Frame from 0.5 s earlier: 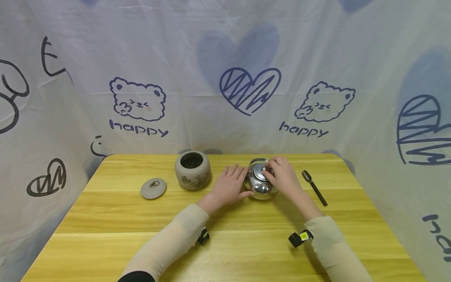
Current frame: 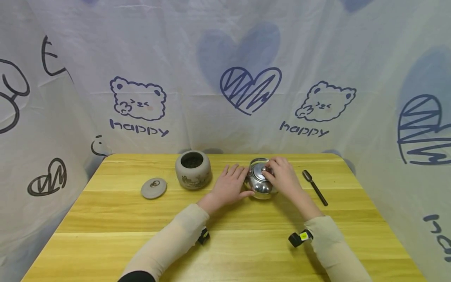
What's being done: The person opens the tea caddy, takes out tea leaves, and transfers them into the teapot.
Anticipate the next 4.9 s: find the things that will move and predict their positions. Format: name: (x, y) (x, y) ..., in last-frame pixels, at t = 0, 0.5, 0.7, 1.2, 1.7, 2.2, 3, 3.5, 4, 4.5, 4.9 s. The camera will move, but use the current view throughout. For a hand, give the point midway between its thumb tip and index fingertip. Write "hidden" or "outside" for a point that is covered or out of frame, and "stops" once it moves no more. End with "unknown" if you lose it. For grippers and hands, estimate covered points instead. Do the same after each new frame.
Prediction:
left hand: (249, 178) (248, 177) (249, 177) (238, 174) (217, 168) (184, 162) (155, 167) (154, 177) (157, 184) stops
right hand: (261, 168) (261, 168) (261, 168) (266, 163) (263, 164) (241, 167) (208, 163) (204, 162) (200, 163) (200, 163) unknown

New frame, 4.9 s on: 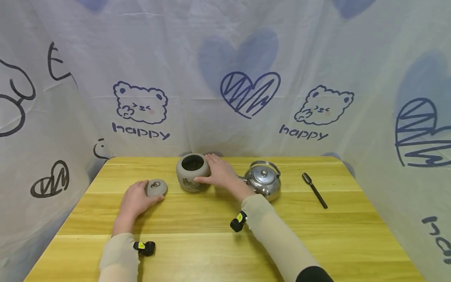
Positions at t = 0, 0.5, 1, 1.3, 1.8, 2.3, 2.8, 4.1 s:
gray ceramic tea caddy lid: (156, 188) (154, 177) (165, 167) (176, 162) (187, 159) (192, 159) stops
left hand: (157, 185) (156, 175) (166, 167) (177, 161) (187, 157) (193, 157) stops

